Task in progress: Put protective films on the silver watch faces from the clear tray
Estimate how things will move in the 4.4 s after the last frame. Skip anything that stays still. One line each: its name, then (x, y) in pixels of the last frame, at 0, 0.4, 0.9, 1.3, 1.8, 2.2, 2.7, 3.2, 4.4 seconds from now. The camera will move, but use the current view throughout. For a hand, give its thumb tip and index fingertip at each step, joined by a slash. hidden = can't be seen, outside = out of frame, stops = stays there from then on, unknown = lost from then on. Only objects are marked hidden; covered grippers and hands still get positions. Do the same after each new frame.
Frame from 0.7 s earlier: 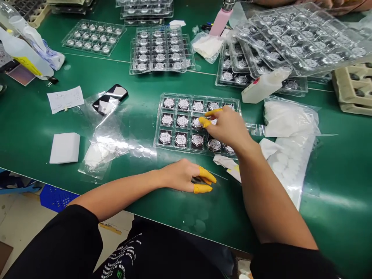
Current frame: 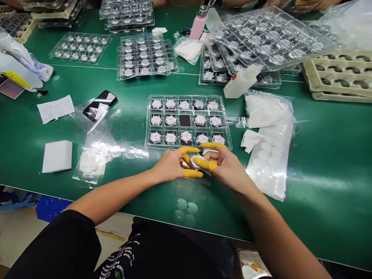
white wiping cloth: (209, 153) (209, 155) (208, 159) (211, 161) (215, 165) (229, 160) (231, 152) (238, 156) (238, 156)
left hand: (203, 177)/(200, 153) (197, 170)/(195, 152) (195, 170)/(194, 150) (194, 172)/(197, 153) (196, 173)/(197, 153) (196, 172)/(197, 153) (197, 171)/(196, 151) (196, 170)/(201, 157) (197, 174)/(201, 156)
right hand: (198, 160)/(204, 146) (202, 156)/(207, 154) (204, 157)/(202, 156) (197, 160)/(193, 160) (200, 160)/(195, 159) (200, 159)/(196, 159) (213, 149)/(211, 148) (209, 159)/(210, 163) (205, 165)/(204, 162)

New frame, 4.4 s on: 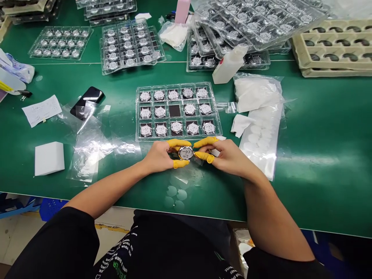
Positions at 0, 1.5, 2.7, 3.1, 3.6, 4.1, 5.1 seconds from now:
white wiping cloth: (219, 142) (219, 142) (219, 142) (219, 142) (219, 142) (219, 142) (191, 144)
right hand: (194, 155)/(195, 152) (185, 148)/(187, 149) (186, 148)/(187, 148) (207, 133)/(200, 135) (178, 157)/(185, 152) (199, 134)/(194, 152) (190, 154)/(182, 158)

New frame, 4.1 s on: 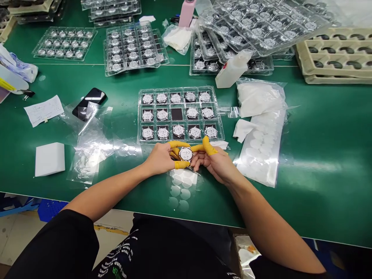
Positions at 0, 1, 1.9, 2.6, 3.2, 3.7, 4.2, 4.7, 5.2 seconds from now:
silver watch face: (186, 154) (184, 153) (186, 154) (186, 153) (191, 129) (177, 114) stops
silver watch face: (163, 133) (163, 133) (163, 133) (163, 133) (163, 133) (163, 133) (163, 133) (163, 136) (187, 153)
white wiping cloth: (220, 145) (194, 148) (200, 154) (226, 153) stops
clear sheet of round protective films: (181, 189) (181, 190) (181, 189) (173, 191) (170, 195) (172, 193) (164, 196) (160, 197) (167, 193)
left hand: (188, 166)/(188, 147) (183, 167)/(188, 147) (184, 168)/(190, 149) (188, 166)/(189, 147) (190, 164)/(187, 138) (192, 164)/(189, 148) (194, 175)/(192, 167) (192, 178)/(193, 169) (192, 167)/(188, 143)
right hand: (202, 139)/(195, 156) (191, 158)/(184, 162) (200, 159)/(189, 164) (218, 140)/(226, 127) (187, 120)/(190, 117) (179, 112)/(181, 105) unknown

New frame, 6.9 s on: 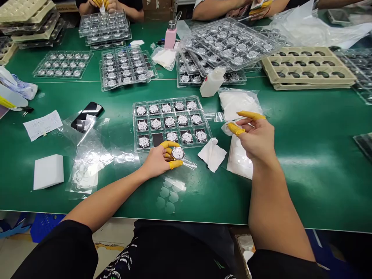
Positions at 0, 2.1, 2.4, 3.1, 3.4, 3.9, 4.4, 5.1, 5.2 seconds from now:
silver watch face: (178, 153) (178, 154) (177, 153) (178, 153) (178, 154) (178, 153) (178, 152) (183, 163) (183, 163)
small white wiping cloth: (230, 128) (220, 72) (212, 93) (186, 154) (187, 156) (186, 155) (190, 151) (211, 144) (211, 144)
clear sheet of round protective films: (170, 194) (168, 195) (167, 195) (171, 193) (172, 193) (173, 193) (174, 194) (180, 192) (180, 193)
left hand: (183, 165)/(179, 149) (182, 166)/(180, 150) (182, 165)/(180, 149) (182, 165)/(180, 148) (183, 165)/(180, 148) (184, 165)/(179, 148) (183, 164)/(179, 148) (182, 169)/(185, 158) (183, 169)/(185, 158)
right hand: (225, 128)/(234, 118) (217, 70)/(226, 69) unknown

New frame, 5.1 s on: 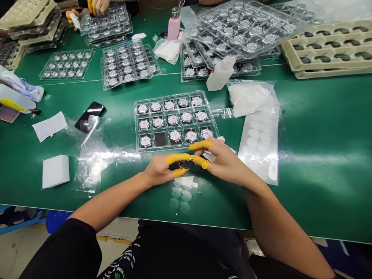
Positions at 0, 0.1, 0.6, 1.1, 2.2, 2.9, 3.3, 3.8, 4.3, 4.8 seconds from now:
silver watch face: (185, 164) (186, 165) (187, 163) (181, 153) (180, 155) (181, 156) (182, 157) (192, 132) (160, 141) (160, 140)
clear sheet of round protective films: (182, 195) (182, 196) (200, 196) (195, 193) (191, 194) (181, 200) (182, 201) (182, 198) (184, 201) (187, 198)
left hand: (185, 170)/(188, 159) (185, 170)/(188, 159) (190, 174)/(190, 157) (187, 166)/(182, 147) (186, 167)/(181, 149) (185, 168)/(183, 150) (186, 167)/(183, 150) (193, 171)/(186, 157) (195, 180)/(191, 171) (192, 176)/(191, 168)
right hand: (192, 159)/(190, 156) (193, 158)/(191, 156) (196, 152)/(195, 156) (194, 150)/(194, 150) (185, 155)/(188, 156) (180, 155)/(184, 156) (182, 153)/(187, 162) (186, 135)/(193, 130) (159, 140)/(159, 136) (159, 127)/(162, 122)

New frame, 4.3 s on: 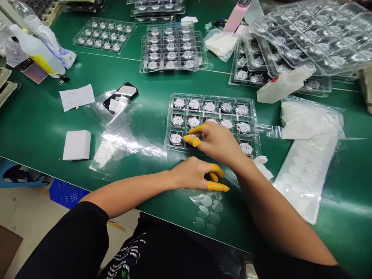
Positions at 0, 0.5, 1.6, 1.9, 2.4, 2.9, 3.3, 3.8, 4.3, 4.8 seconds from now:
silver watch face: (194, 122) (194, 122) (215, 156) (215, 157) (216, 158) (216, 158) (213, 158) (215, 159) (214, 159) (211, 161)
small white wiping cloth: (260, 160) (260, 160) (260, 160) (260, 160) (263, 166) (285, 172) (236, 169) (242, 170) (246, 168) (238, 172)
clear sheet of round protective films: (208, 211) (212, 209) (218, 203) (217, 204) (218, 202) (216, 206) stops
left hand: (228, 193)/(221, 181) (224, 188)/(222, 178) (219, 171)/(214, 150) (221, 170)/(212, 149) (221, 171)/(214, 151) (220, 173)/(216, 151) (218, 175)/(216, 152) stops
right hand: (191, 139)/(191, 134) (193, 124)/(197, 121) (249, 162)/(254, 159) (268, 163)/(273, 166) (255, 165)/(252, 160) (261, 164)/(262, 161) (224, 163)/(216, 162) (224, 163)/(219, 162) stops

